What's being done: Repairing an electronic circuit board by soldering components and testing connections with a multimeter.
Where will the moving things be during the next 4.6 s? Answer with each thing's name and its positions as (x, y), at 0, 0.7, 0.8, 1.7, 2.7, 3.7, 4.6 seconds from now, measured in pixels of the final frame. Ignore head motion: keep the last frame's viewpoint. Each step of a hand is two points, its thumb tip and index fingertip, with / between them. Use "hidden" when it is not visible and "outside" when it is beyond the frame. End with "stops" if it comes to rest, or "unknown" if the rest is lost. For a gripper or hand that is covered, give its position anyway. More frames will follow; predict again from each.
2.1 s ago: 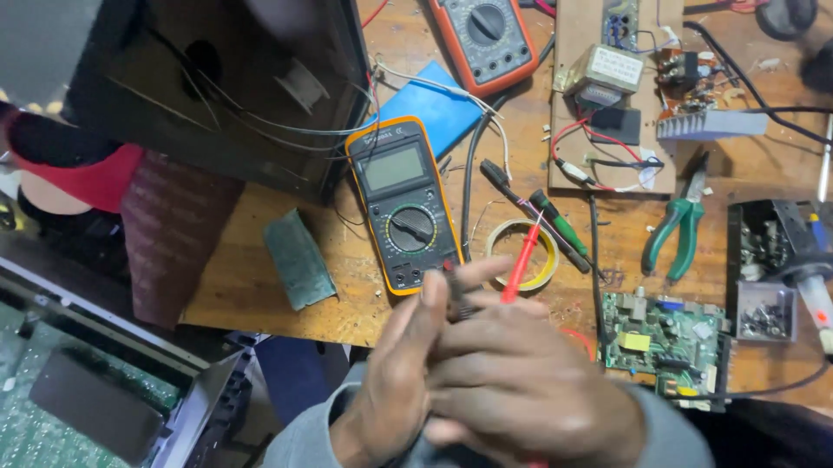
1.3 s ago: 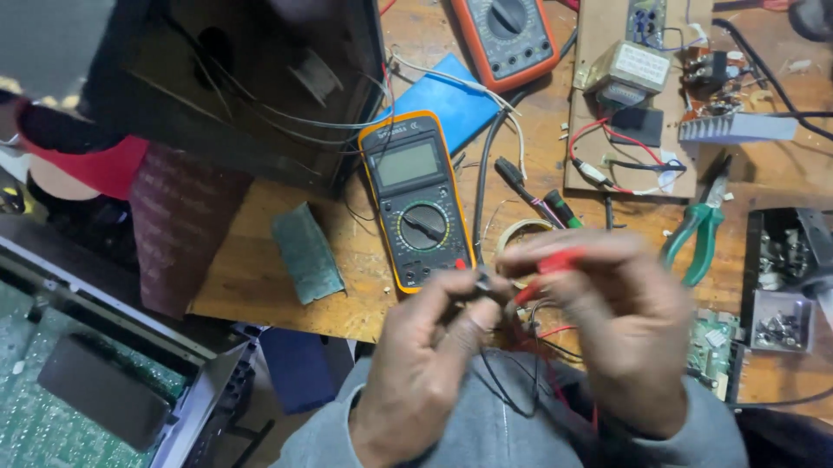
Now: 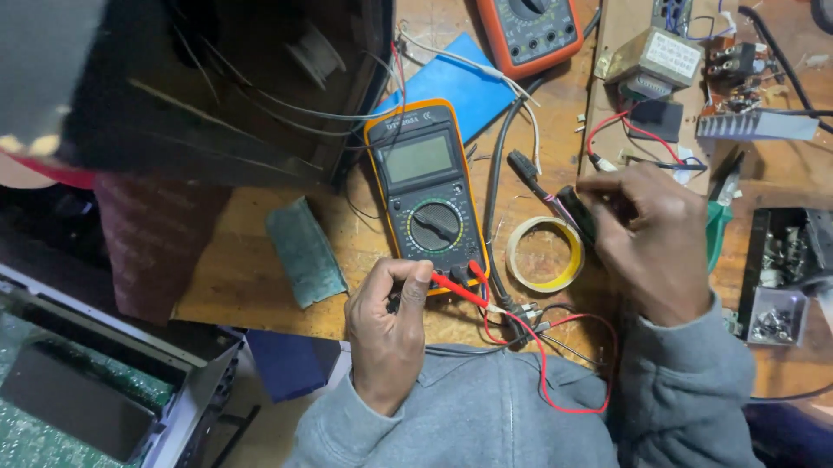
red multimeter test probe: (456, 287) (481, 280) (483, 278) (479, 277) (483, 274) (502, 194) (411, 137)
green-handled screwdriver: (574, 211) (637, 175) (599, 189) (542, 206) (554, 205) (526, 137) (526, 137)
left hand: (422, 269)/(426, 287) (462, 252)/(453, 268) (463, 251)/(460, 257) (464, 250)/(464, 256) (466, 251)/(467, 252) (421, 238)/(434, 236) (415, 236)/(421, 210)
right hand: (591, 199)/(580, 185) (632, 174)/(644, 165) (559, 193)/(586, 176) (494, 197)/(519, 192) (509, 194)/(507, 192) (486, 215)/(476, 210) (405, 146)/(391, 120)

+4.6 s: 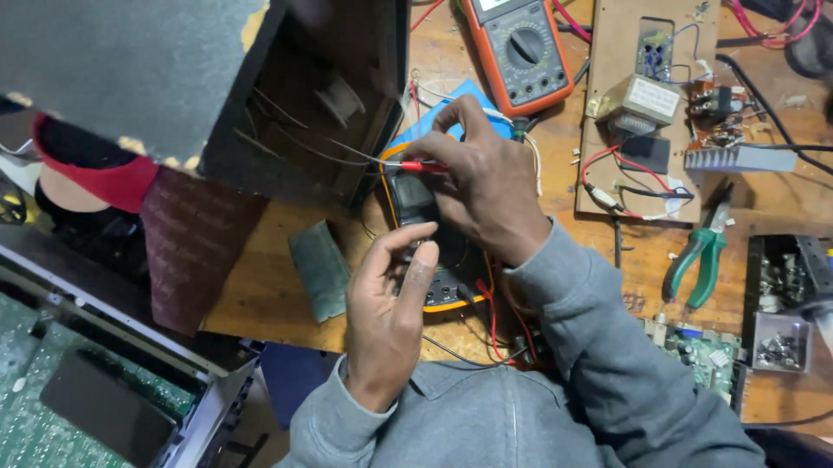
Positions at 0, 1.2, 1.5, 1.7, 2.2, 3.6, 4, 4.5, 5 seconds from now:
red multimeter test probe: (423, 166) (542, 270) (531, 289) (533, 272) (522, 208) (486, 240) (518, 248) (555, 243) (522, 270)
black multimeter test probe: hidden hidden hidden hidden (400, 256) (385, 302) hidden hidden hidden
red and black speaker wire pair: (415, 110) (408, 216) (410, 210) (399, 206) (405, 219) (393, 211) (398, 221) (422, 215) (434, 217)
white speaker wire pair: (362, 157) (385, 200) (387, 195) (383, 198) (393, 158) stops
left hand: (425, 250)/(431, 228) (478, 265)/(483, 258) (473, 250)/(470, 252) (464, 246)/(461, 251) (386, 251)/(372, 230) (422, 267)/(427, 254) (404, 266)/(415, 269) (440, 268)/(446, 270) (445, 270)/(450, 272)
right hand: (418, 174)/(406, 153) (505, 275)/(516, 267) (493, 288)/(511, 290) (495, 271)/(513, 269) (497, 217)/(525, 220) (442, 251)/(464, 243) (469, 262)/(494, 256) (562, 253)/(535, 227) (517, 277)/(519, 263)

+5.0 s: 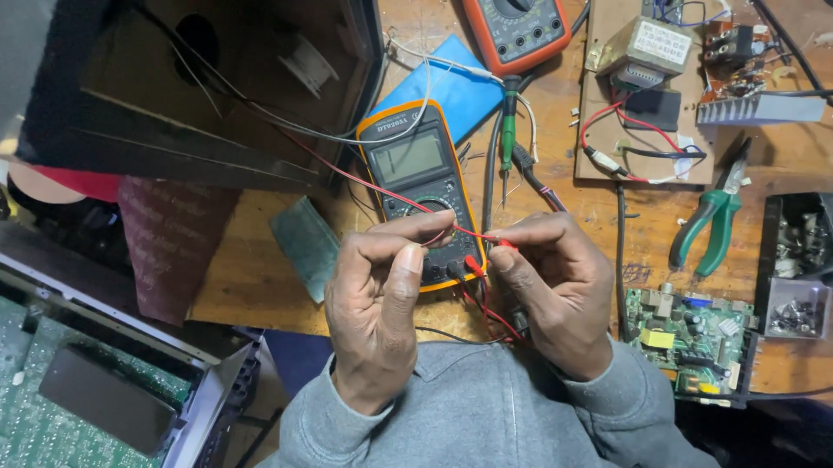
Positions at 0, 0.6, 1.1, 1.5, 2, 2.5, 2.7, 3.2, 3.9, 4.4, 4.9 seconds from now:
black multimeter test probe: hidden hidden hidden (433, 313) (493, 301) (461, 292) (467, 297) (414, 297) (457, 330) (435, 315) hidden
red and black speaker wire pair: (394, 195) (392, 195) (390, 192) (406, 185) (423, 180) (425, 172) (419, 175) (419, 180) (400, 202) (396, 196) (406, 197)
left hand: (411, 253)/(420, 254) (410, 254)/(420, 254) (397, 262)/(407, 260) (458, 283)/(455, 287) (521, 273)/(510, 281) (490, 263)/(482, 273) (493, 268)/(483, 275) (439, 263)/(436, 272) (485, 307)/(478, 307) (462, 286)/(457, 290) (501, 290)/(490, 300)
right hand: (501, 254)/(503, 239) (495, 248)/(498, 245) (498, 253)/(506, 260) (527, 235)/(531, 245) (535, 226)/(539, 241) (540, 217)/(535, 230) (542, 220)/(542, 237) (535, 227)/(544, 246) (512, 271)/(514, 279) (495, 255)/(500, 269) (517, 262)/(520, 271)

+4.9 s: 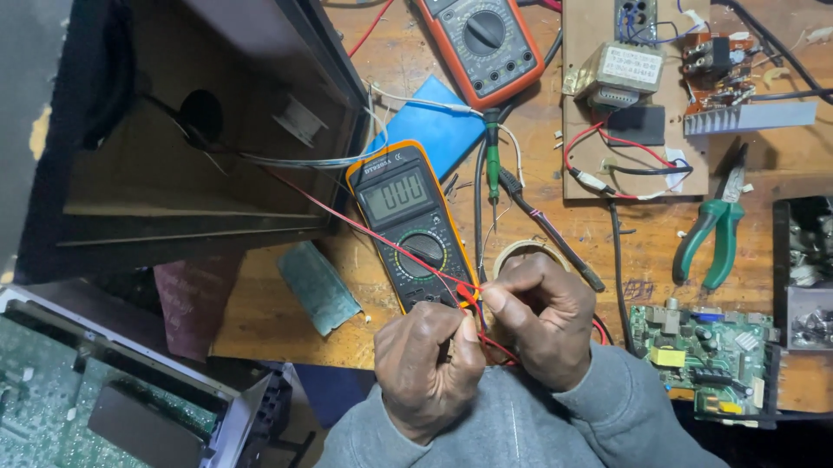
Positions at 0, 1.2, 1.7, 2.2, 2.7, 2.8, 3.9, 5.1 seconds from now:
red multimeter test probe: hidden (535, 261) (503, 270) hidden hidden hidden hidden (578, 216)
red and black speaker wire pair: (380, 238) (389, 245) (382, 246) (377, 245) (377, 243) (377, 241) (374, 251) (412, 159)
left hand: (468, 323)/(465, 331) (479, 312)/(475, 320) (463, 320)/(462, 325) (461, 323)/(461, 329) (464, 327)/(461, 332) (458, 324)/(458, 326) (459, 343)/(455, 337) (518, 312)/(520, 300)
right hand: (491, 291)/(498, 300) (518, 263)/(505, 268) (512, 266)/(480, 271) (488, 303)/(465, 288) (487, 301)/(477, 313) (482, 301)/(474, 314) (478, 289)/(468, 304) (747, 157)/(779, 111)

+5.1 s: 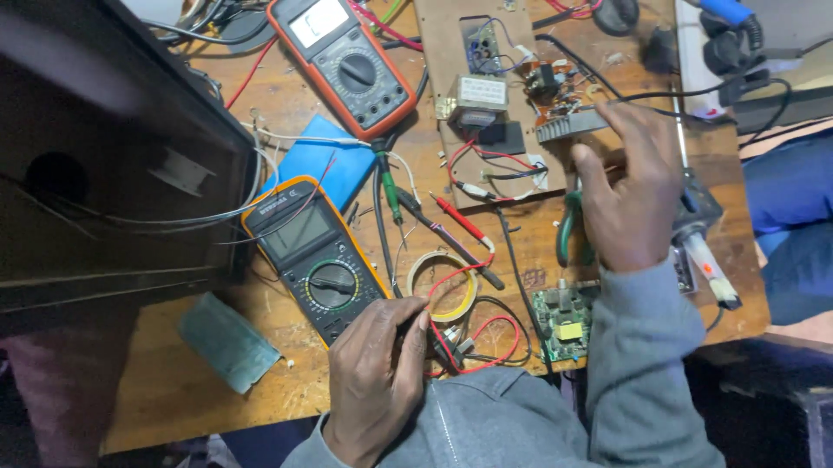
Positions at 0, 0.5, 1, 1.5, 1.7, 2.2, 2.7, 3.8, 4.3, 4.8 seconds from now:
circuit board with aluminium heatsink: (560, 97) (595, 89) (485, 202) (470, 207) (454, 203) (469, 186) (467, 192) (464, 222) stops
soldering iron with white handle: (705, 266) (705, 266) (705, 266) (705, 266) (705, 266) (705, 266) (705, 266) (705, 266) (783, 279) (678, 308)
left hand: (422, 317)/(423, 306) (419, 323)/(418, 307) (466, 273)/(442, 213) (453, 236)/(442, 189) (441, 224)/(439, 176) (445, 232)/(456, 206) (466, 231)/(422, 164) (461, 211)/(458, 186) (460, 212)/(456, 192) (463, 216)/(440, 179)
right hand: (575, 153)/(586, 115) (573, 158)/(610, 138) (484, 274)/(491, 257) (497, 247)/(503, 242) (521, 233)/(514, 198) (505, 209)/(493, 200) (503, 204)/(493, 189) (747, 302)/(767, 261) (782, 329)/(781, 326) (662, 292)/(673, 250)

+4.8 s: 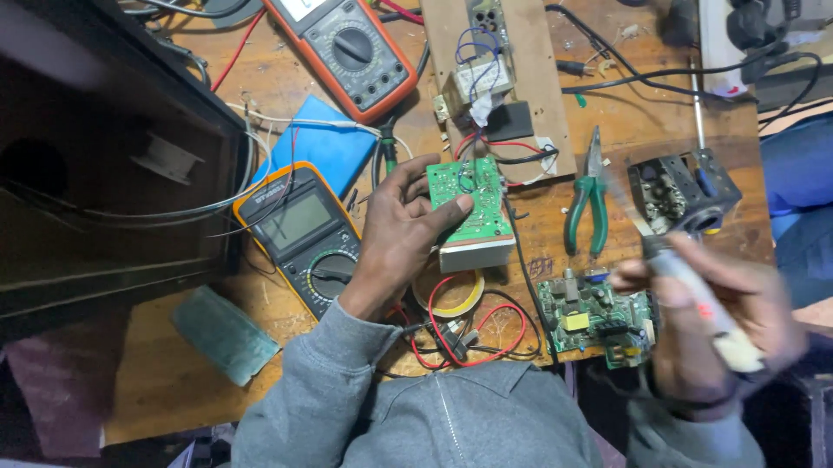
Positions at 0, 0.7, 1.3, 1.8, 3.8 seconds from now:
soldering iron with white handle: (696, 302) (596, 269) (586, 271) (588, 279) (808, 303)
right hand: (677, 282)/(689, 237) (582, 234)/(577, 229) (570, 241)/(567, 227) (572, 243)/(568, 230) (831, 302)/(806, 307)

